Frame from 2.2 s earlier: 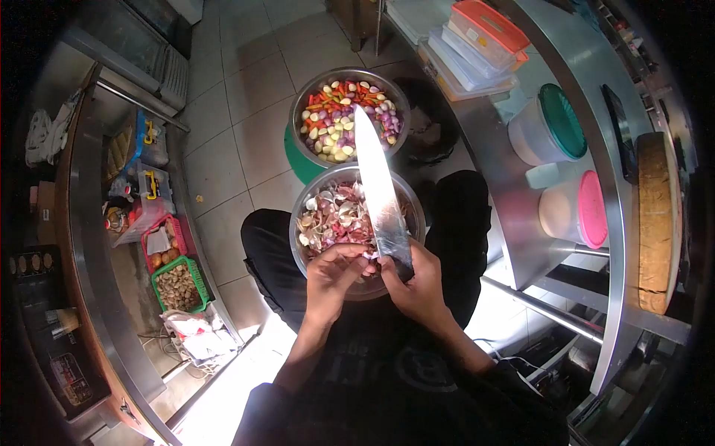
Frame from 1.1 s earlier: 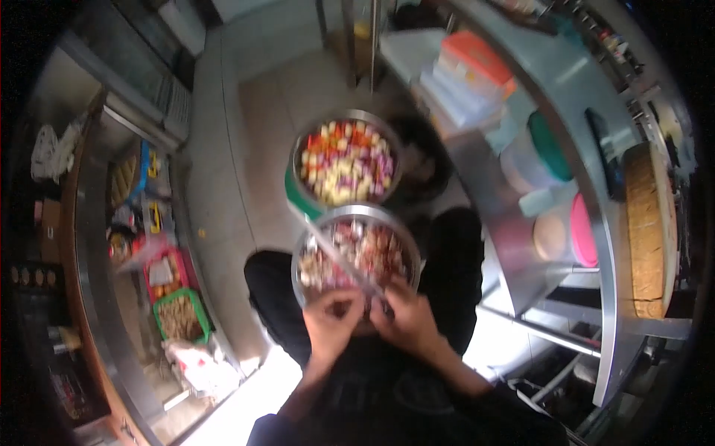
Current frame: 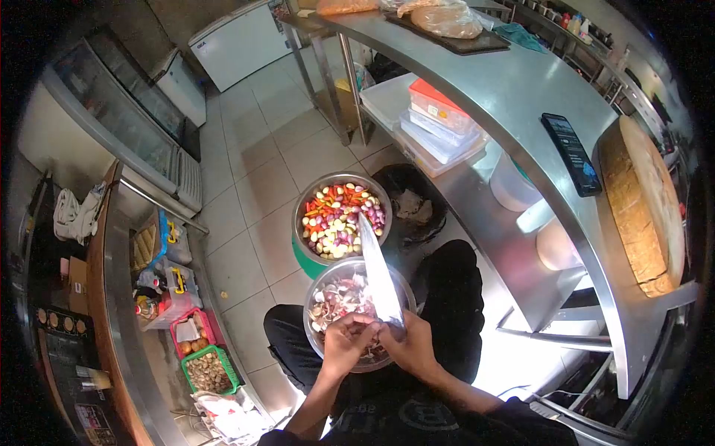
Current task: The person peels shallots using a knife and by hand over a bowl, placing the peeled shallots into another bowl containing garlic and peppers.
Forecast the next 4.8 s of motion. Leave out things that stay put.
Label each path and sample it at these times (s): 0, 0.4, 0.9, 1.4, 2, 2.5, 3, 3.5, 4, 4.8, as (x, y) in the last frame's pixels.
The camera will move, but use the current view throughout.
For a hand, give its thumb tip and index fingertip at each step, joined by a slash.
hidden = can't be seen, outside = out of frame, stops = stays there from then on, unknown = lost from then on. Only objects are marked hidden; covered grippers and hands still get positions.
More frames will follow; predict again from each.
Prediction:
large chef's knife: (380, 275) (421, 258) (392, 271) (389, 268) (390, 270) (395, 271) (366, 288) (362, 288) (375, 282) (374, 285)
left hand: (375, 326)/(375, 321) (343, 256)/(343, 251) (360, 290)/(359, 289) (384, 338)/(381, 321) (378, 342)/(378, 328) (372, 324)/(372, 318) (346, 315)/(363, 308) (352, 316)/(367, 308) (366, 332)/(368, 319) (361, 330)/(364, 319)
right hand: (384, 327)/(388, 317) (408, 310)/(410, 309) (396, 317)/(402, 311) (393, 314)/(396, 309) (393, 317)/(399, 307) (400, 318)/(399, 314) (372, 336)/(379, 327) (369, 339)/(377, 325) (380, 331)/(384, 327) (377, 335)/(384, 319)

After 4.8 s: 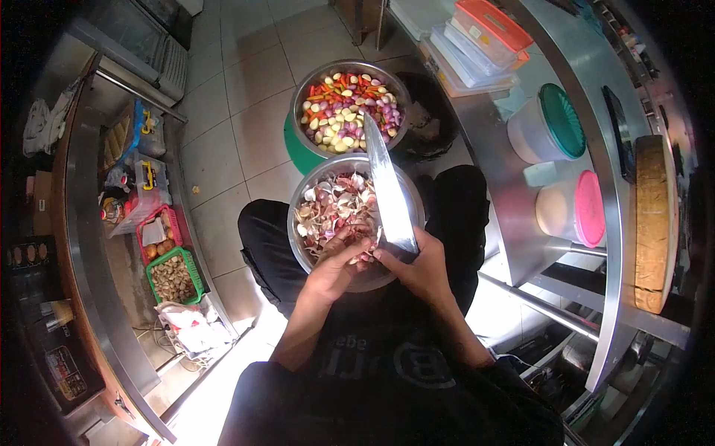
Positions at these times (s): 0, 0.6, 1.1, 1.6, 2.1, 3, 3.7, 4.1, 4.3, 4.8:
large chef's knife: (389, 190) (362, 199) (354, 204) (364, 202) (376, 194) (375, 189) (398, 181) (373, 192) (358, 199) (370, 193)
handful of small shallots: (364, 254) (360, 247) (360, 244) (359, 240) (367, 239) (369, 241) (375, 247) stops
left hand: (361, 243)/(365, 229) (351, 231)/(365, 223) (355, 230)/(373, 220) (346, 219)/(365, 207) (354, 227)/(378, 216) (354, 226)/(374, 223) (373, 243)/(377, 231) (372, 245)/(372, 234) (376, 247)/(374, 238) (381, 247)/(379, 239)
right hand: (383, 252)/(392, 234) (370, 260)/(380, 242) (370, 262)/(375, 244) (377, 262)/(383, 244) (375, 252)/(385, 238) (378, 250)/(390, 238) (387, 247)/(393, 234) (390, 251)/(393, 238) (391, 252)/(394, 238) (386, 255)/(395, 240)

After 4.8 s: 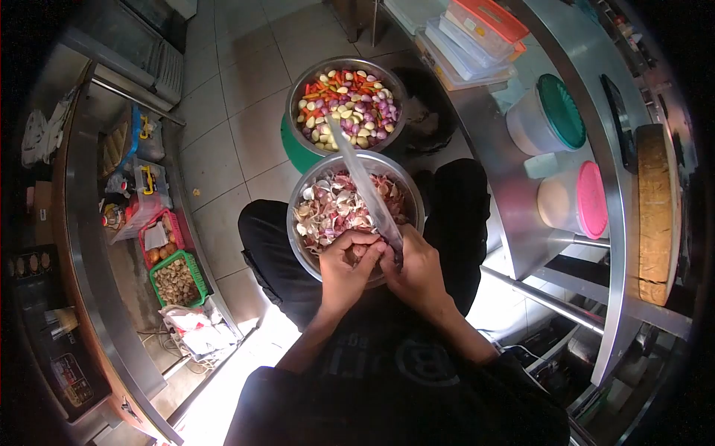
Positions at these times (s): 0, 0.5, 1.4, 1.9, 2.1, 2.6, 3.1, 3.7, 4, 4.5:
large chef's knife: (368, 190) (390, 181) (396, 176) (391, 179) (401, 175) (374, 186) (396, 177) (385, 183) stops
left hand: (380, 244)/(378, 236) (363, 243)/(364, 233) (362, 241)/(368, 232) (375, 246)/(378, 236) (365, 245)/(367, 234) (366, 248)/(367, 242) (364, 243)/(371, 235) (366, 246)/(369, 237) (371, 248)/(373, 237) (374, 248)/(375, 238)

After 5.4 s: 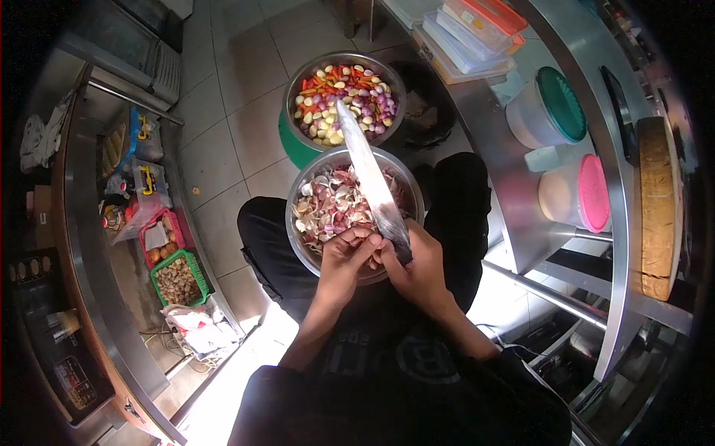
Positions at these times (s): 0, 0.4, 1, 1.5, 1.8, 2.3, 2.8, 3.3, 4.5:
large chef's knife: (371, 182) (389, 174) (364, 185) (378, 179) (371, 183) (375, 182) (374, 185) (361, 194) (374, 183)
handful of small shallots: (375, 246) (373, 247) (376, 250) (375, 247) (375, 247) (374, 247) (356, 247) (365, 254) (377, 243)
left hand: (375, 240)/(379, 237) (372, 242)/(374, 235) (377, 246)/(376, 238) (373, 244)/(376, 235) (372, 243)/(376, 236) (370, 239)/(375, 231) (346, 230)/(365, 222) (354, 237)/(364, 227) (379, 240)/(380, 234)

